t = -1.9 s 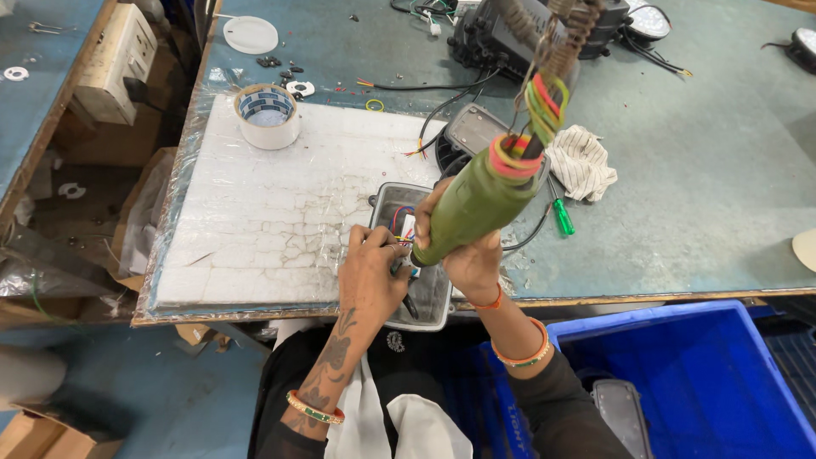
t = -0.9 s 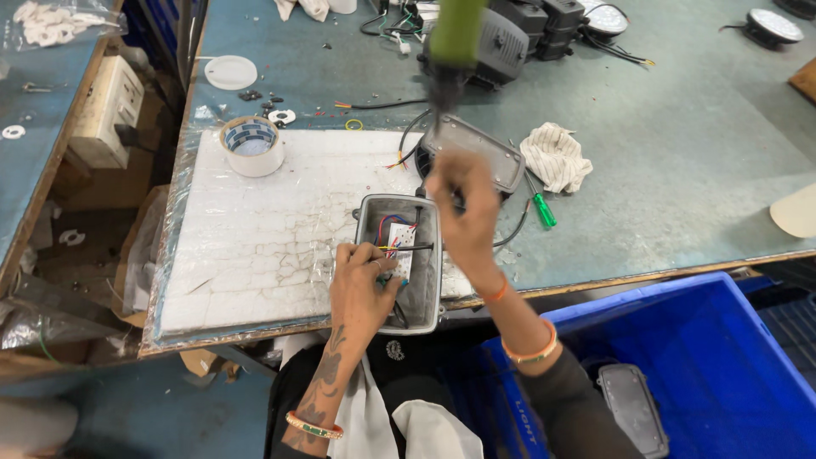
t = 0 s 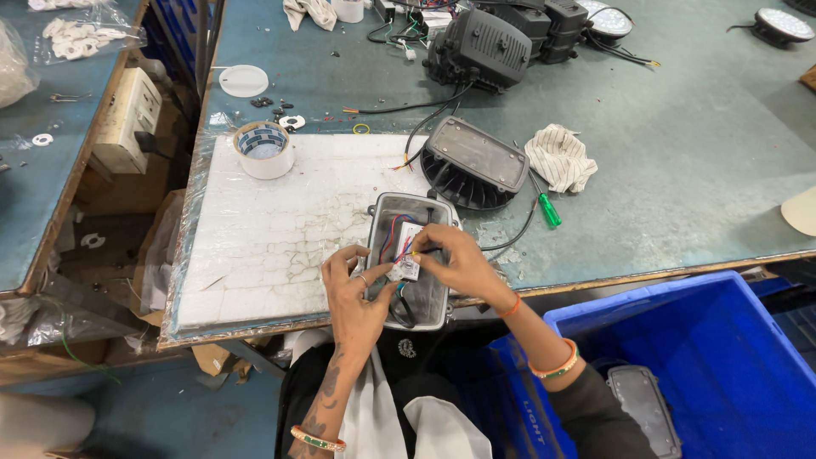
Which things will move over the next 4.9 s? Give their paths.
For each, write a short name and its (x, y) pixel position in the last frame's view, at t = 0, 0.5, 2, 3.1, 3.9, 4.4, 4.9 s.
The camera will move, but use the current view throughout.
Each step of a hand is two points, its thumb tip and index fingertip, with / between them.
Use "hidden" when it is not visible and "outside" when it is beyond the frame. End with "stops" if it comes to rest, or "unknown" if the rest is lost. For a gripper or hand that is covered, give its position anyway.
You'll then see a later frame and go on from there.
black cable with coloured wire ends: (491, 247) (507, 245) (500, 247) (499, 248) (505, 248) stops
right hand: (416, 258)/(415, 249) (429, 262)/(426, 255) (422, 256)/(415, 252) (421, 271)/(424, 266) (422, 262)/(416, 260) (419, 269)/(412, 268) (415, 275)/(409, 269)

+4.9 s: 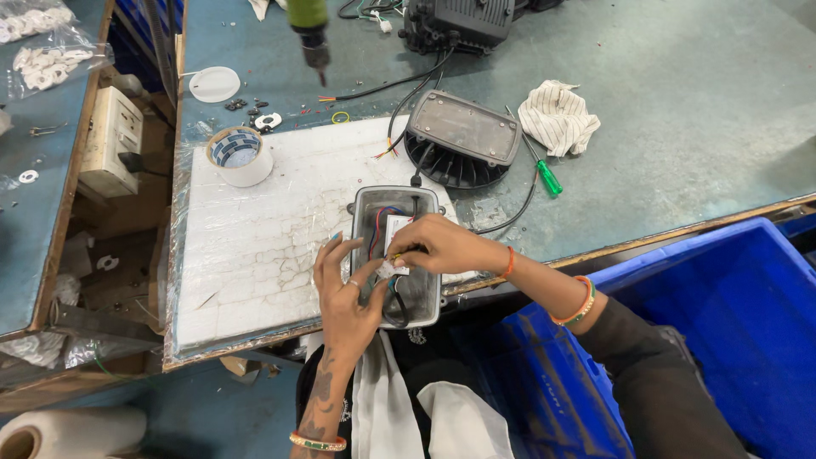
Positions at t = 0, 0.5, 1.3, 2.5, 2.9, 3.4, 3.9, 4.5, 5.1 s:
black cable with coloured wire ends: (491, 229) (498, 243) (519, 234) (515, 231) (512, 230) (515, 209) (505, 197) (505, 196) (503, 220)
right hand: (400, 267)/(394, 260) (400, 254)/(389, 248) (402, 266)/(403, 252) (402, 268)/(397, 258) (406, 280)/(397, 262) (401, 262)/(393, 247) (401, 265)/(399, 250) (400, 252)/(397, 239) (401, 261)/(394, 254)

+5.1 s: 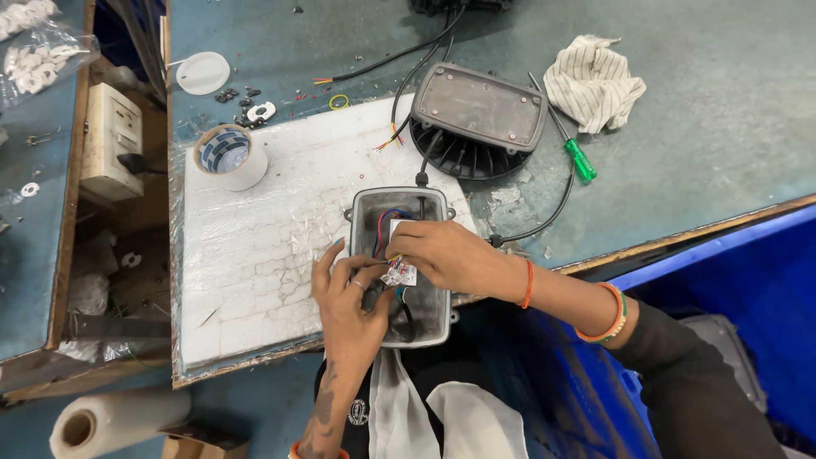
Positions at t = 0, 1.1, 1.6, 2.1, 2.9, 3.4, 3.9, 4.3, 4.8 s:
green electric screwdriver: outside outside outside outside (444, 150) (454, 170) (465, 188) (459, 179) (442, 154)
black cable with coloured wire ends: (510, 238) (428, 305) stops
right hand: (403, 264)/(395, 257) (383, 183)/(374, 159) outside outside (427, 219)/(374, 187) (427, 247)/(375, 206) (427, 269)/(378, 221) (428, 252)/(377, 213) (408, 243)/(357, 202)

